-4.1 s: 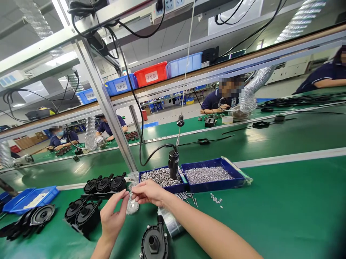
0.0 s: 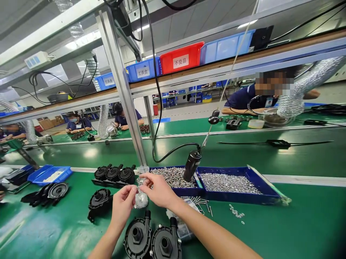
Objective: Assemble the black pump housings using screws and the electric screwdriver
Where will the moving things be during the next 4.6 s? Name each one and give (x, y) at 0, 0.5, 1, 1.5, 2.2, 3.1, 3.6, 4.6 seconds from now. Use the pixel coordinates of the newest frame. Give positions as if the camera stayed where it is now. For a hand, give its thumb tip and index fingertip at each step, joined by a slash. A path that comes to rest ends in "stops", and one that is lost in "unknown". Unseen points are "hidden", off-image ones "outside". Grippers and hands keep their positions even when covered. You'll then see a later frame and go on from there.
left hand: (138, 187)/(138, 191) (135, 190)/(138, 187) (135, 190)/(136, 192) (138, 194)/(140, 194) (137, 202)/(140, 203) (135, 195)/(139, 190) (138, 199)/(139, 201) (135, 186)/(135, 188)
right hand: (141, 187)/(138, 178) (140, 187)/(139, 179) (137, 185)/(140, 184) (148, 203)/(144, 197) (150, 221)/(142, 223) (144, 229)/(138, 221) (155, 187)/(144, 183) (140, 189)/(136, 187)

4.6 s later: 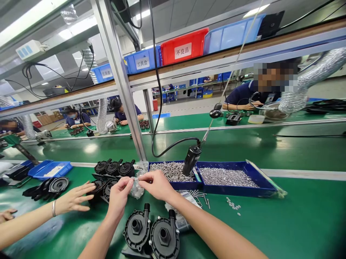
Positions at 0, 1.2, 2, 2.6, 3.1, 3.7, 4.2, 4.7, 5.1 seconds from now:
left hand: (135, 180)/(135, 182) (136, 189)/(139, 191) (139, 185)/(138, 189) (139, 181)/(138, 182) (137, 182)/(138, 181) (139, 184)/(140, 183) (139, 184)/(138, 187) (138, 184)/(138, 184) (136, 181)/(136, 178)
right hand: (140, 183)/(135, 181) (139, 202)/(131, 205) (162, 172)/(164, 171) (163, 167)/(162, 170) (140, 184)/(137, 180) (143, 184)/(136, 175) (142, 184)/(138, 185) (141, 184)/(138, 187) (141, 184)/(136, 184)

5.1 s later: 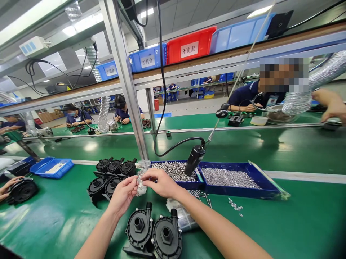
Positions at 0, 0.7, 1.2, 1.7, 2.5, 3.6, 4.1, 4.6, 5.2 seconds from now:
black pump housing: (112, 186) (112, 186) (112, 186) (112, 186) (112, 186) (112, 186) (115, 194) (114, 224) (114, 224)
silver screw: hidden hidden hidden hidden (146, 176) (137, 180) hidden hidden hidden
left hand: (139, 180)/(138, 177) (141, 181)/(140, 180) (144, 184)/(141, 179) (143, 183)/(140, 178) (139, 181)/(135, 176) (133, 182)/(133, 174) (124, 181)/(125, 177) (125, 190)/(127, 188) (137, 188)/(139, 189)
right hand: (143, 183)/(139, 182) (136, 253)/(141, 252) (158, 183)/(158, 186) (169, 175)/(170, 173) (153, 178)/(149, 176) (138, 184)/(136, 182) (126, 238)/(131, 236) (120, 238)/(126, 237) (163, 166)/(164, 169)

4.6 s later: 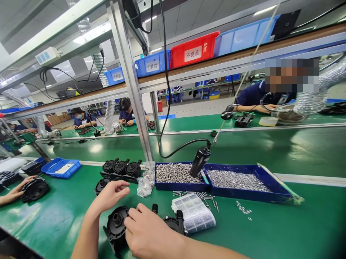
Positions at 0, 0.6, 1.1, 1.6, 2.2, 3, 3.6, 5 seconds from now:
silver screw: hidden hidden hidden hidden (150, 176) (139, 185) hidden hidden
left hand: (131, 190)/(133, 189) (142, 189)/(144, 190) (140, 190)/(143, 193) (144, 182)/(142, 185) (140, 186)/(139, 189) (136, 188)/(140, 189) (132, 180)/(134, 181) (136, 184)/(137, 188)
right hand: (127, 237)/(133, 237) (169, 167)/(169, 170) (170, 175)/(172, 173) (168, 176)/(171, 174) (155, 177)/(151, 178) (139, 191)/(136, 183) (139, 225)/(139, 226) (170, 167)/(169, 171)

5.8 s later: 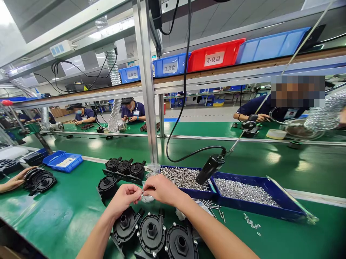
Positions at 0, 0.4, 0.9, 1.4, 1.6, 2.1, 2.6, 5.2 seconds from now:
left hand: (145, 192)/(141, 198) (143, 191)/(140, 191) (130, 178)/(129, 175) (130, 178)/(129, 175) (135, 182)/(134, 178) (140, 186)/(138, 181) (140, 185)/(138, 180) (136, 191)/(136, 200)
right hand: (144, 194)/(143, 194) (143, 194)/(140, 188) (135, 203)/(134, 206) (130, 209)/(128, 206) (162, 175)/(161, 177) (167, 178)/(171, 176) (167, 175)/(171, 174) (111, 206)/(112, 203)

